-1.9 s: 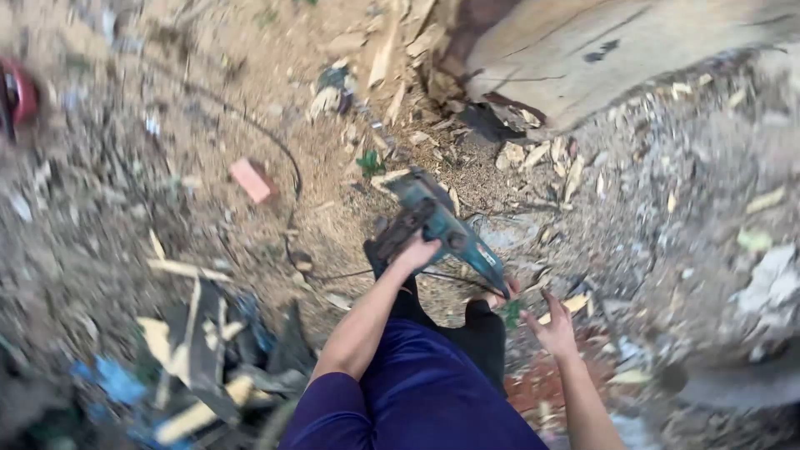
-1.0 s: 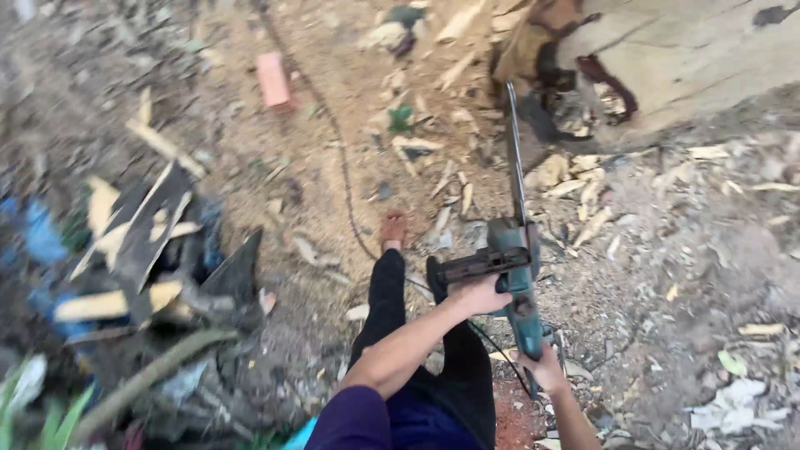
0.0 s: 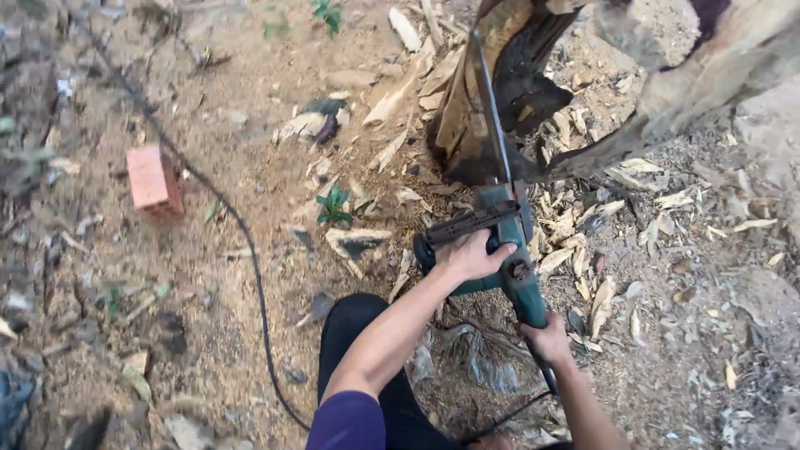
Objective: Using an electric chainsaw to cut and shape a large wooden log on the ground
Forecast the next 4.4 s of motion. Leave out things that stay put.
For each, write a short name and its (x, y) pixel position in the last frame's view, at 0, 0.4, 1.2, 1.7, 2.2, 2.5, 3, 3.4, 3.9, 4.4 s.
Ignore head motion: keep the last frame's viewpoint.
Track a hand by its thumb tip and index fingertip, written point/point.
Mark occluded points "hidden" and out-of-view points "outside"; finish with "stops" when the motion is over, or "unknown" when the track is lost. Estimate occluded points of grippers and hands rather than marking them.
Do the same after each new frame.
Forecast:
teal electric chainsaw: (504, 220) (505, 221) (499, 220) (496, 224) (499, 231) (500, 236) (499, 245) (500, 249) (491, 231) (495, 241)
left hand: (513, 248)/(493, 249) (517, 251)/(497, 252) (511, 247)/(491, 249) (510, 261)/(487, 264) (513, 269)/(489, 271) (512, 271)/(488, 273) (514, 284)/(489, 287) (517, 283)/(491, 288) (506, 265)/(483, 268) (511, 272)/(486, 276)
right hand: (511, 331)/(518, 332) (516, 327)/(519, 325) (512, 325)/(515, 326) (509, 329)/(512, 330) (505, 336)/(509, 337) (504, 330)/(515, 335) (506, 340)/(517, 337) (509, 344)/(519, 341) (494, 328)/(505, 328) (500, 337)/(511, 338)

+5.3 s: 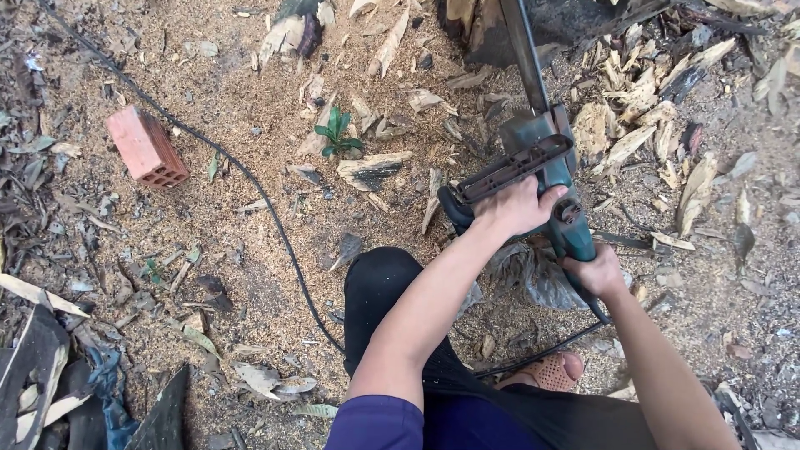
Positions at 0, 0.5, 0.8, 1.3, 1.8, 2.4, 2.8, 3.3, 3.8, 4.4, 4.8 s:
teal electric chainsaw: (542, 150) (542, 152) (542, 153) (540, 154) (543, 145) (540, 113) (540, 123) (540, 131) stops
left hand: (563, 194)/(531, 201) (562, 196)/(530, 201) (562, 195)/(530, 201) (560, 194)/(529, 200) (565, 189)/(531, 197) (564, 162)/(532, 171) (558, 168)/(530, 177) (559, 168)/(528, 187) (557, 169)/(525, 177) (560, 169)/(528, 167) (558, 167)/(527, 168)
right hand: (559, 265)/(572, 261) (557, 267)/(571, 262) (556, 268)/(569, 264) (556, 269)/(568, 269) (562, 261)/(575, 259) (558, 239)/(569, 236) (562, 246)/(569, 250) (567, 248)/(572, 244) (562, 251)/(572, 241) stops

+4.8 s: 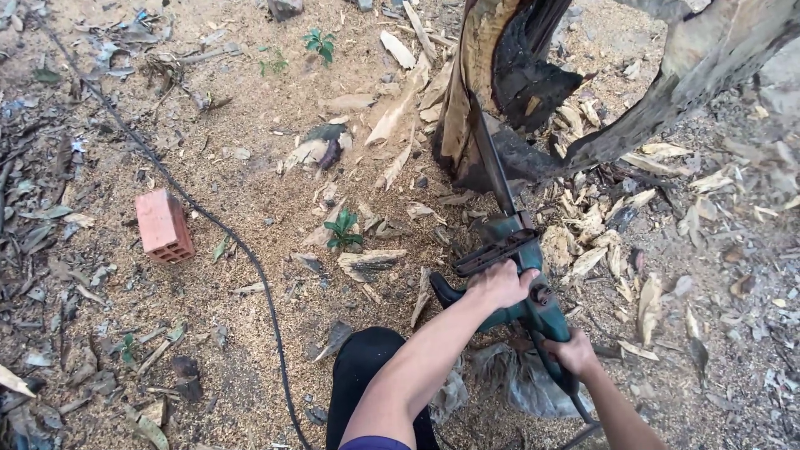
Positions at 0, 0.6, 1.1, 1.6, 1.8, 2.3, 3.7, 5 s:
teal electric chainsaw: (512, 241) (514, 249) (514, 256) (522, 237) (520, 224) (522, 220) (522, 218) (520, 227)
left hand: (535, 269)/(509, 270) (538, 278)/(509, 283) (540, 283)/(509, 288) (544, 266)/(513, 272) (545, 260)/(516, 265) (544, 253)/(516, 260) (544, 248)/(516, 256) (539, 258)/(513, 266)
right hand: (543, 346)/(551, 338) (534, 356)/(544, 362) (537, 361)/(549, 361) (542, 343)/(555, 320) (537, 332)/(550, 310) (539, 328)/(553, 301) (549, 322)/(561, 310) (544, 334)/(556, 320)

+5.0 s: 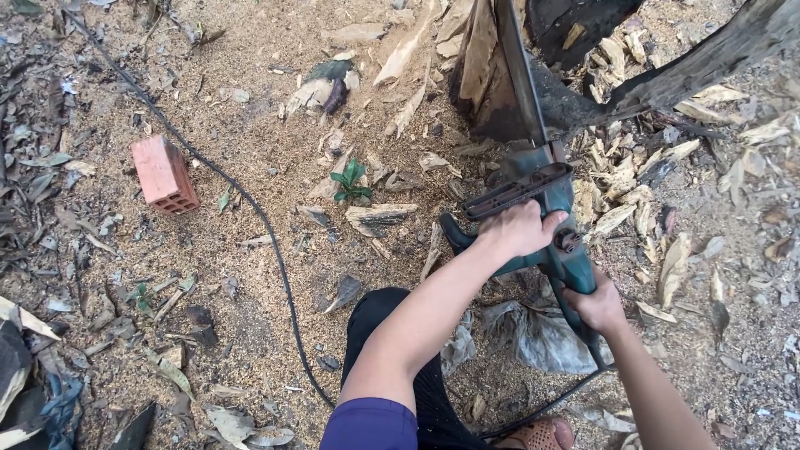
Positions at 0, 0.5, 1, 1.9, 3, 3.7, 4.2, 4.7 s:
teal electric chainsaw: (544, 181) (544, 197) (541, 183) (538, 199) (541, 192) (544, 221) (542, 213) (539, 190)
left hand: (564, 218)/(533, 225) (567, 234)/(535, 240) (568, 208)/(530, 220) (567, 227)/(532, 234) (563, 213)/(522, 219) (565, 239)/(522, 236) (563, 235)/(523, 236) (560, 217)/(523, 221)
right hand: (558, 295)/(572, 280) (561, 309)/(570, 297) (554, 280)/(567, 262) (551, 306)/(562, 279) (565, 299)/(567, 261) (549, 316)/(563, 283) (584, 296)/(581, 282) (582, 274)/(574, 258)

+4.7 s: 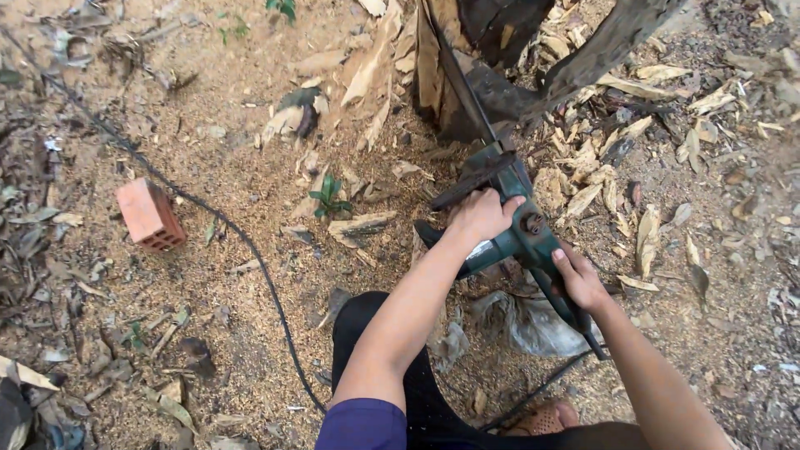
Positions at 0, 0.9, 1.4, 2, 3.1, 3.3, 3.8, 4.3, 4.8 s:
teal electric chainsaw: (501, 176) (503, 192) (510, 209) (505, 218) (509, 193) (504, 198) (498, 179) (504, 193) (504, 190)
left hand: (520, 197)/(490, 207) (520, 215)/(486, 221) (535, 235)/(501, 243) (530, 246)/(502, 258) (526, 226)/(497, 230) (519, 220)/(491, 227) (515, 202)/(489, 211) (519, 215)/(491, 223) (519, 210)/(491, 219)
right hand: (554, 249)/(547, 237) (554, 264)/(550, 254) (563, 283)/(558, 273) (570, 292)/(572, 267) (558, 283)/(557, 263) (550, 273)/(551, 258) (554, 255)/(551, 240) (548, 270)/(551, 254) (550, 266)/(550, 250)

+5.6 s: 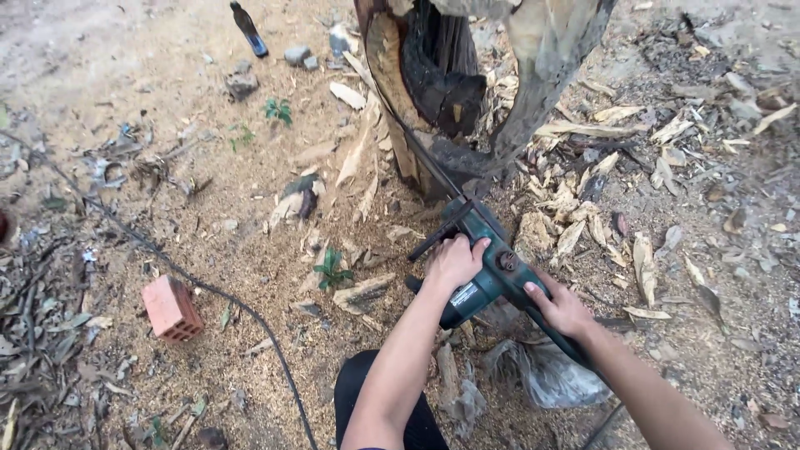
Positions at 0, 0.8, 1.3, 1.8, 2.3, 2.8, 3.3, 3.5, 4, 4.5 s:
teal electric chainsaw: (475, 225) (477, 232) (482, 240) (479, 234) (468, 220) (477, 235) (481, 240) (482, 242) (483, 246) (485, 253)
left hand: (486, 240)/(462, 251) (488, 247)/(467, 259) (495, 255)/(472, 266) (491, 248)/(470, 260) (479, 232)/(457, 244) (491, 248)/(470, 260) (495, 254)/(474, 266) (496, 255)/(476, 268) (496, 259)/(477, 272) (500, 258)/(483, 273)
right hand: (528, 287)/(529, 273) (529, 291)/(529, 278) (537, 298)/(539, 287) (533, 293)/(534, 281) (519, 278)/(519, 268) (535, 295)/(535, 281) (539, 296)/(539, 285) (537, 300)/(537, 285) (541, 303)/(542, 289) (527, 298)/(533, 293)

